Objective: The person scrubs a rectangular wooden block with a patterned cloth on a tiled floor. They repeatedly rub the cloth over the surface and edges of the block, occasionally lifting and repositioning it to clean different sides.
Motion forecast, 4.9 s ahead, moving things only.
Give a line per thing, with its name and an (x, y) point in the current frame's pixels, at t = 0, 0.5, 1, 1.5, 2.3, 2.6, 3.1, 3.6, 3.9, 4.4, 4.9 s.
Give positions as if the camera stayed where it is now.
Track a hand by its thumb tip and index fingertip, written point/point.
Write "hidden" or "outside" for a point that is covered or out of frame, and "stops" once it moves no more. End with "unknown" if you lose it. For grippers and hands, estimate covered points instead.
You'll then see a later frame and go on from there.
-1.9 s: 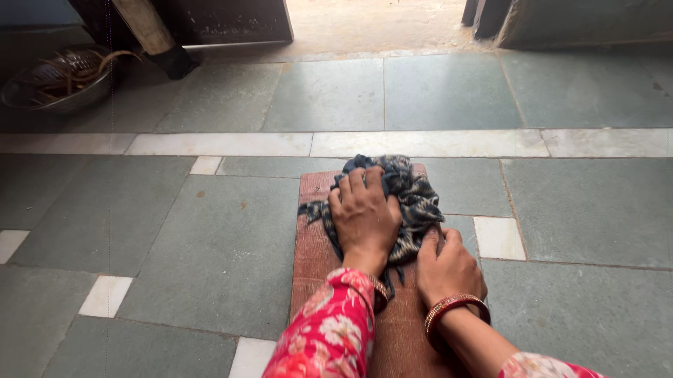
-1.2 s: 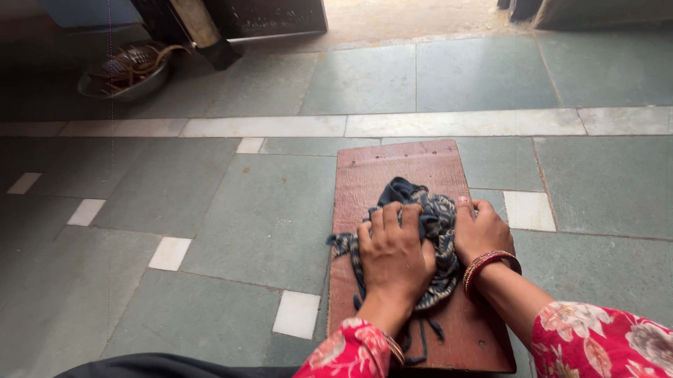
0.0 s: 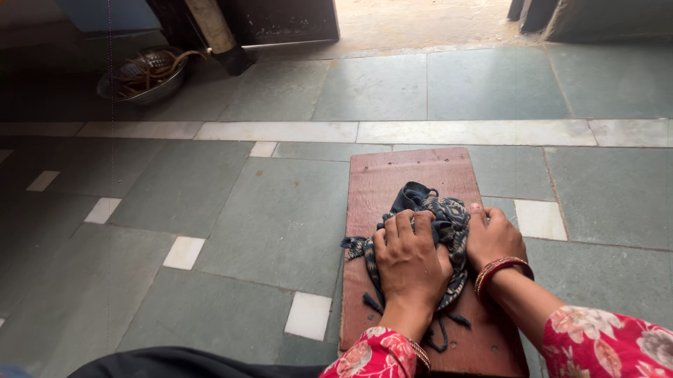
dark blue patterned cloth: (419, 244) (418, 208) (423, 180) (421, 265) (423, 174) (426, 194) (425, 275) (421, 183) (421, 182) (421, 277) (418, 210)
left hand: (442, 247)/(427, 216) (428, 202)/(419, 174) (425, 170)/(416, 149) (443, 266)/(428, 236) (425, 161)/(413, 139) (434, 188)/(422, 164) (446, 273)/(431, 240) (427, 174)/(415, 150) (425, 173)/(414, 152) (440, 277)/(425, 244) (427, 199)/(415, 175)

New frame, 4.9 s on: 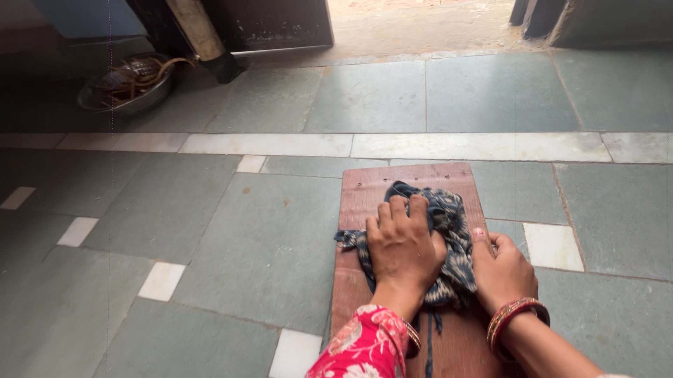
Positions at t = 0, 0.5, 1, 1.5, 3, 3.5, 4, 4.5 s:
dark blue patterned cloth: (421, 244) (423, 211) (426, 323) (419, 233) (417, 213) (418, 215) (415, 301) (412, 210)
left hand: (431, 232)/(417, 205) (426, 198)/(412, 174) (448, 322)/(430, 285) (433, 221)/(419, 197) (421, 200)/(409, 177) (419, 203)/(406, 179) (436, 300)/(420, 267) (421, 198)/(407, 173)
right hand: (478, 231)/(484, 241) (477, 235)/(483, 238) (476, 230)/(484, 239) (473, 228)/(479, 239) (471, 232)/(476, 237) (466, 231)/(475, 234) (464, 233)/(472, 243) (463, 237)/(470, 236)

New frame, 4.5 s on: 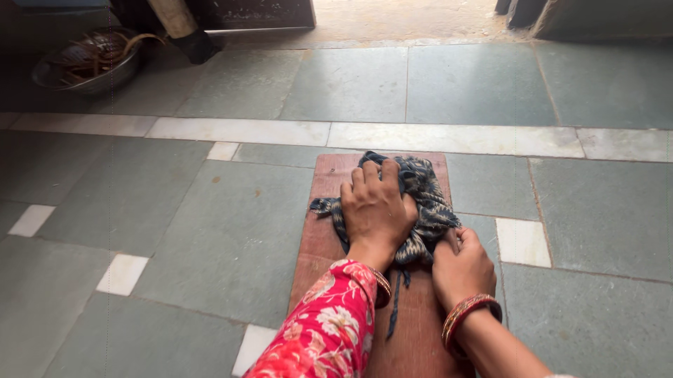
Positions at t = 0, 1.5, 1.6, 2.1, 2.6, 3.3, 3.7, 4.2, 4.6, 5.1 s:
dark blue patterned cloth: (394, 208) (391, 200) (389, 195) (410, 258) (389, 221) (388, 234) (388, 268) (376, 216) (319, 246) (324, 266)
reddish-brown rectangular wooden block: (379, 260) (379, 260) (379, 260) (379, 260) (379, 260) (379, 260) (383, 262) (394, 234) (343, 251) (323, 278)
left hand: (403, 196)/(390, 170) (397, 184)/(384, 163) (394, 180)/(381, 159) (420, 254)/(400, 218) (394, 209)/(382, 186) (395, 226)/(380, 202) (398, 265)/(386, 231) (383, 206)/(371, 181) (337, 256)/(314, 218) (296, 253)/(269, 229)
right hand: (444, 235)/(452, 234) (440, 223)/(445, 234) (436, 227)/(441, 236) (458, 215)/(454, 216) (452, 229)/(459, 232) (446, 231)/(454, 230) (453, 226)/(455, 236) (454, 244)/(473, 257) (333, 319)/(340, 303) (331, 316)/(347, 235)

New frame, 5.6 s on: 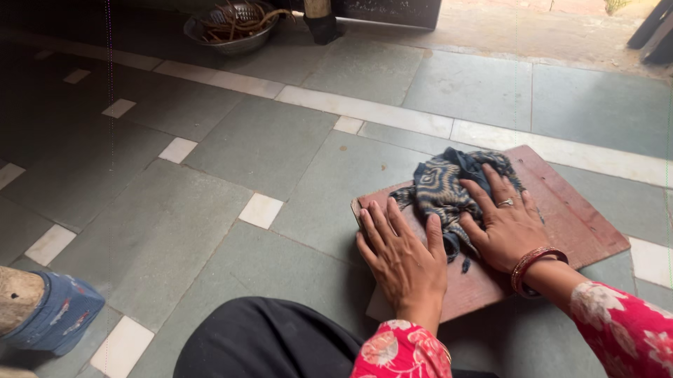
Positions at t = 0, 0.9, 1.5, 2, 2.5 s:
dark blue patterned cloth: (460, 196) (481, 251) (467, 185) (475, 217) (476, 243)
reddish-brown rectangular wooden block: (486, 229) (494, 261) (479, 201) (502, 235) (495, 243)
left hand: (434, 216)/(386, 200) (431, 260)/(410, 213) (431, 229)/(405, 202) (443, 241)/(413, 210) (433, 243)/(413, 200)
right hand: (463, 219)/(466, 180) (482, 292)/(481, 244) (449, 204)/(460, 167) (482, 265)/(486, 226) (478, 266)/(493, 218)

